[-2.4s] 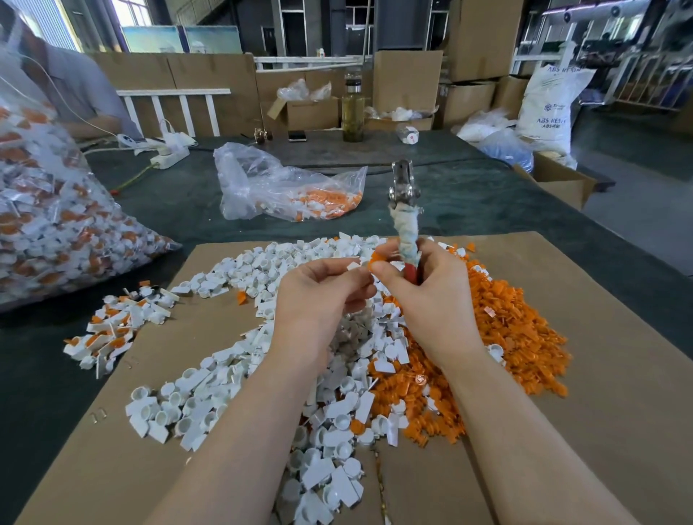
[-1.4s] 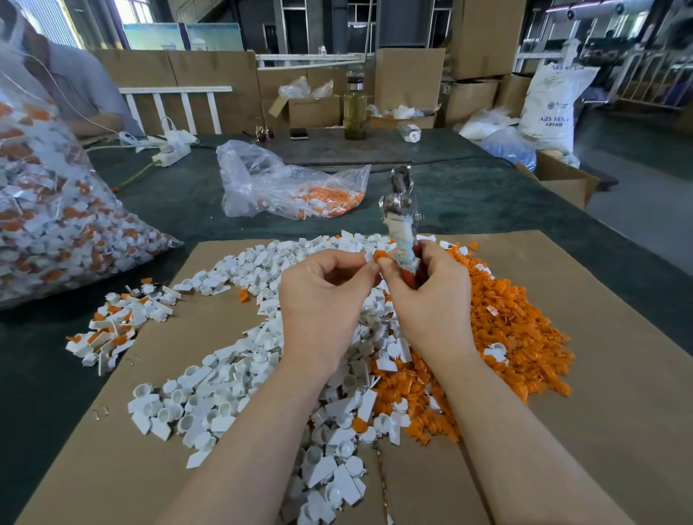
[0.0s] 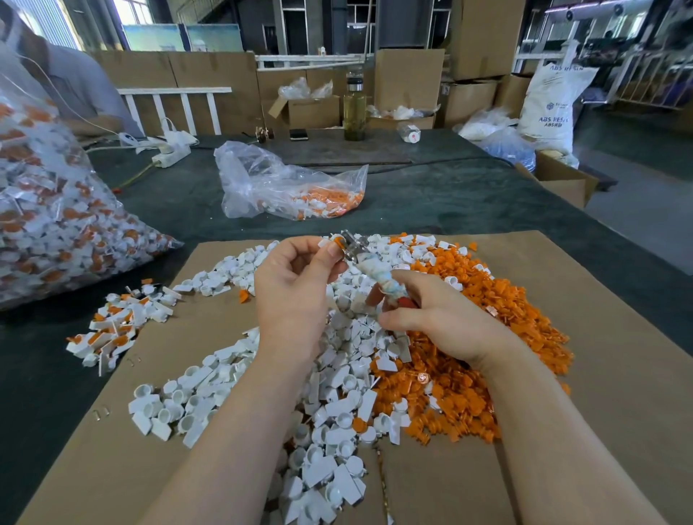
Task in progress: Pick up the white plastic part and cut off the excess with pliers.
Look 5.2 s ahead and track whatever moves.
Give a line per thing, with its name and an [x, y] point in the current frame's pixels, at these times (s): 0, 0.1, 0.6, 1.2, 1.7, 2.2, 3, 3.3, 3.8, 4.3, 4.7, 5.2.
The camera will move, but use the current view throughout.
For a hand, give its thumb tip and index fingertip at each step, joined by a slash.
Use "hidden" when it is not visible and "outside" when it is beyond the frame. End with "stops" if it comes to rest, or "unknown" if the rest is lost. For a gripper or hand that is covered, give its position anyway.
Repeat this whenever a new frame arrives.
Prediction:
pliers with taped red handles: [374, 267] [374, 267] [368, 273] [398, 251] [423, 257] [429, 260] [416, 281] [416, 266] [384, 240] [408, 235] stops
white plastic part: [326, 242] [326, 242] [322, 245] [232, 251] hidden hidden hidden hidden hidden hidden hidden hidden
small orange plastic insert: [339, 241] [339, 241] [333, 245] [225, 246] hidden hidden hidden hidden hidden hidden hidden hidden
white plastic part: hidden hidden hidden hidden hidden hidden hidden [287, 282] [354, 281] hidden hidden hidden
white plastic part: hidden hidden hidden hidden hidden hidden hidden hidden hidden hidden [325, 283] [339, 264]
small orange plastic insert: hidden hidden hidden hidden hidden hidden hidden hidden [362, 278] [371, 274] stops
left hand: [332, 245]/[332, 246] [332, 245]/[332, 245] [327, 248]/[328, 248] [230, 248]/[235, 249] unknown
right hand: [372, 317]/[366, 300] [371, 316]/[365, 300] [378, 314]/[364, 313] [397, 283]/[402, 289] [430, 282]/[437, 285] [437, 288]/[449, 289] [430, 306]/[443, 305] [426, 292]/[436, 298] [368, 274]/[368, 278] [376, 277]/[375, 271] [379, 274]/[379, 270] [377, 267]/[382, 258]

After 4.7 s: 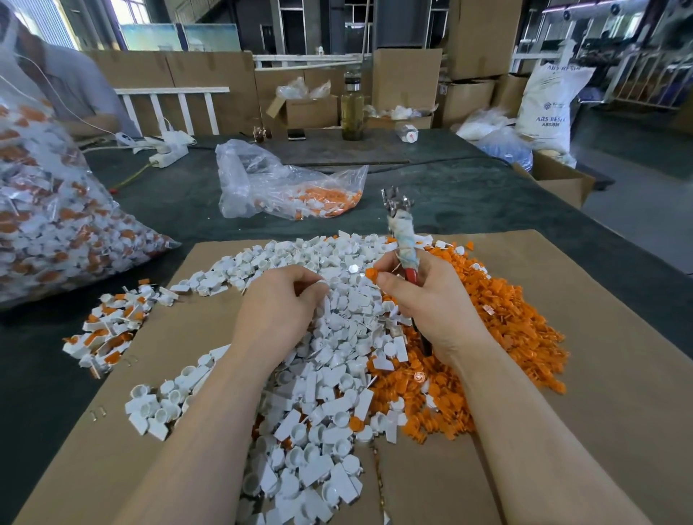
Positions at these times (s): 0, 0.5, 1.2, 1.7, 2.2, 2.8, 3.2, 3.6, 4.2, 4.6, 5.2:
pliers with taped red handles: [404, 235] [402, 231] [398, 230] [394, 228] [391, 228] [388, 231] [378, 248] [370, 266] [362, 269] [376, 262] [425, 260]
white plastic part: [322, 283] [336, 263] [338, 264] [355, 263] [367, 267] [345, 256] [333, 251] [322, 245] [320, 243] [249, 244] hidden
small orange plastic insert: [371, 273] [367, 271] [365, 272] [366, 265] [373, 268] [356, 257] [345, 251] [334, 243] [331, 244] [254, 238] hidden
left hand: [324, 278]/[326, 285] [335, 267]/[331, 259] [349, 267]/[343, 257] [360, 266]/[354, 260] [368, 272]/[373, 261] [351, 258]/[345, 259] [342, 256]/[336, 252] [330, 250]/[326, 246] [327, 248]/[325, 246] [259, 245]/[256, 242] [135, 309]/[147, 285]
right hand: [376, 273]/[375, 269] [373, 266]/[379, 257] [370, 267]/[378, 256] [370, 265]/[387, 254] [372, 265]/[391, 259] [372, 270]/[373, 262] [364, 292]/[372, 289] [368, 313]/[366, 299] [368, 310]/[362, 308] [378, 295]/[387, 294] [431, 285]/[442, 290]

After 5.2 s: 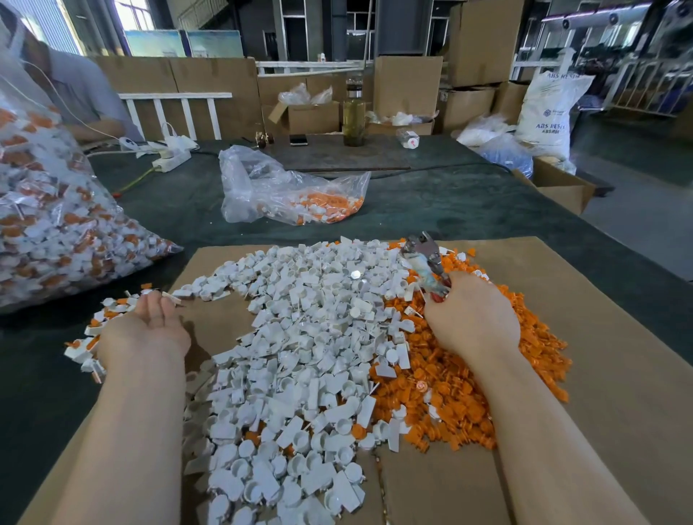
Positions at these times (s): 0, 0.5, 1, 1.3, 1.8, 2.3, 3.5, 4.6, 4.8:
pliers with taped red handles: [427, 267] [412, 289] [407, 285] [414, 267] [404, 250] [396, 245] stops
white plastic part: hidden hidden [296, 282] [325, 272] [345, 280] [356, 275] [373, 279] [359, 267] [344, 259]
small orange plastic insert: hidden hidden hidden hidden [393, 285] [377, 278] [379, 277] [371, 270] [356, 261]
left hand: [137, 314]/[150, 290] [289, 300]/[286, 290] [309, 282]/[310, 266] [328, 275]/[320, 261] [355, 280]/[353, 278] [361, 273]/[365, 273] [379, 281]/[388, 271] [361, 267]/[361, 266] [347, 260]/[348, 261]
right hand: [433, 291]/[444, 297] [423, 311]/[439, 313] [420, 310]/[435, 312] [417, 289]/[434, 300] [392, 287]/[404, 286] [381, 275]/[390, 278] [381, 274]/[392, 289] [370, 274]/[372, 280] [377, 287]/[377, 284]

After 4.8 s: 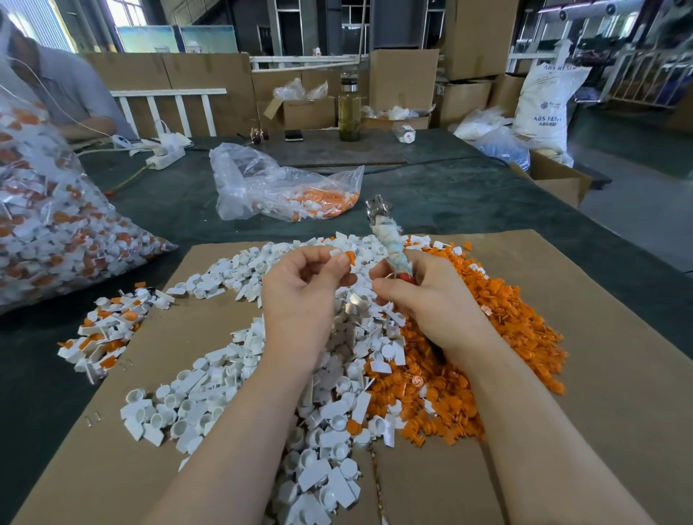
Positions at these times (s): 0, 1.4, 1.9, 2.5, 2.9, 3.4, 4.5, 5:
pliers with taped red handles: [389, 239] [355, 272] [403, 254] [418, 267] [419, 270] [422, 271] [399, 284] [407, 272]
white plastic part: [338, 254] [311, 242] hidden hidden hidden hidden hidden hidden
small orange plastic insert: [350, 257] [321, 243] hidden hidden hidden hidden hidden hidden
left hand: [341, 255]/[342, 256] [317, 246]/[315, 244] [161, 287]/[171, 279] [160, 300]/[142, 282] [173, 312]/[159, 293] [180, 310]/[159, 306] [268, 301]/[284, 293] [274, 285]/[276, 276]
right hand: [372, 282]/[372, 279] [354, 311]/[352, 309] [403, 285]/[413, 288] [425, 295]/[436, 296] [430, 297]/[440, 298] [434, 299]/[446, 299] [409, 306]/[423, 300] [418, 296]/[432, 298]

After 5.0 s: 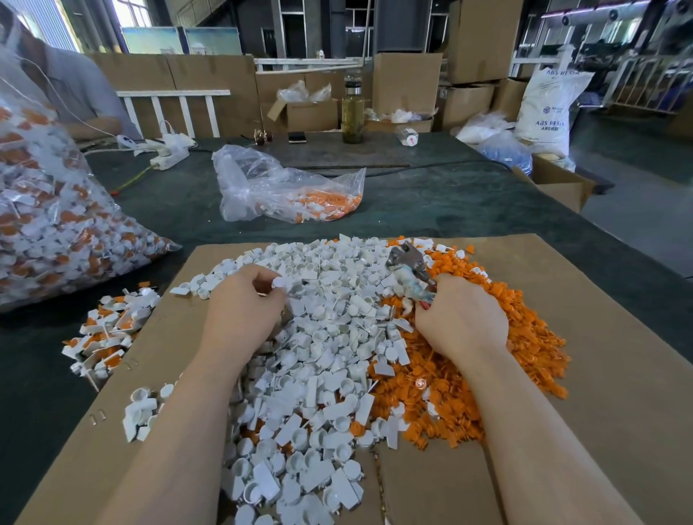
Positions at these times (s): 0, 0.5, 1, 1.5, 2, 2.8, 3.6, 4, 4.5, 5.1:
pliers with taped red handles: [410, 275] [411, 290] [416, 255] [398, 243] [402, 236] [397, 234] [391, 235] [383, 239] [374, 271] [372, 278]
white plastic part: [281, 284] [300, 269] [328, 275] [344, 284] [338, 261] [356, 266] [362, 268] [350, 267] [328, 251] [326, 251]
small orange plastic insert: hidden hidden hidden [377, 275] [373, 270] [370, 269] [374, 268] [362, 268] [339, 252] [337, 252]
left hand: [278, 286]/[280, 277] [296, 277]/[304, 258] [333, 277]/[338, 259] [340, 270]/[353, 259] [344, 256]/[356, 255] [359, 275]/[353, 270] [366, 275]/[365, 268] [357, 266]/[352, 268] [333, 256]/[335, 256] [333, 259]/[335, 257]
right hand: [421, 299]/[436, 300] [421, 312]/[439, 313] [403, 280]/[421, 285] [379, 273]/[387, 267] [378, 269]/[389, 254] [372, 269]/[391, 257] [370, 270]/[386, 254] [376, 283]/[373, 261] [377, 310]/[367, 288] [380, 310]/[376, 314]

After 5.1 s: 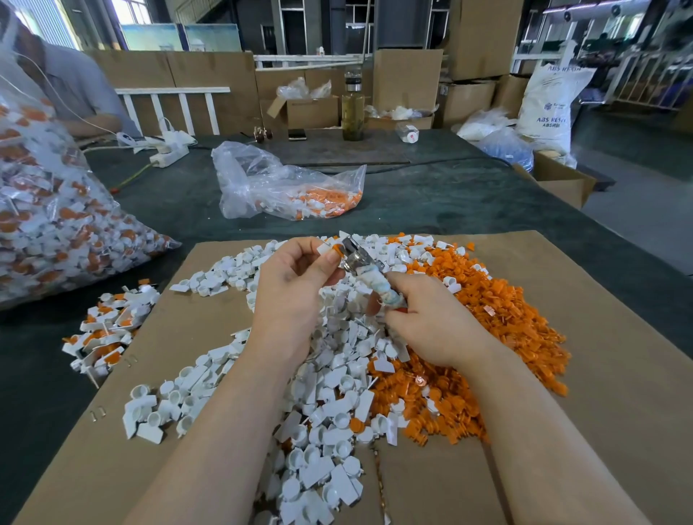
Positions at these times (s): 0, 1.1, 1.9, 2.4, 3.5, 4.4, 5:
pliers with taped red handles: [371, 275] [415, 283] [403, 281] [397, 288] [413, 272] [418, 250] [401, 238]
white plastic part: hidden hidden [254, 305] [300, 267] [345, 267] [348, 265] [358, 267]
left hand: [333, 255]/[335, 254] [176, 302]/[195, 285] [253, 301]/[249, 291] [304, 269]/[299, 262] [354, 271]/[342, 269] [352, 269]/[348, 271] [366, 269]/[357, 271]
right hand: [380, 307]/[376, 311] [427, 304]/[438, 300] [411, 300]/[424, 294] [407, 306]/[410, 297] [412, 287]/[426, 300] [401, 278]/[406, 280] [373, 258]/[375, 269]

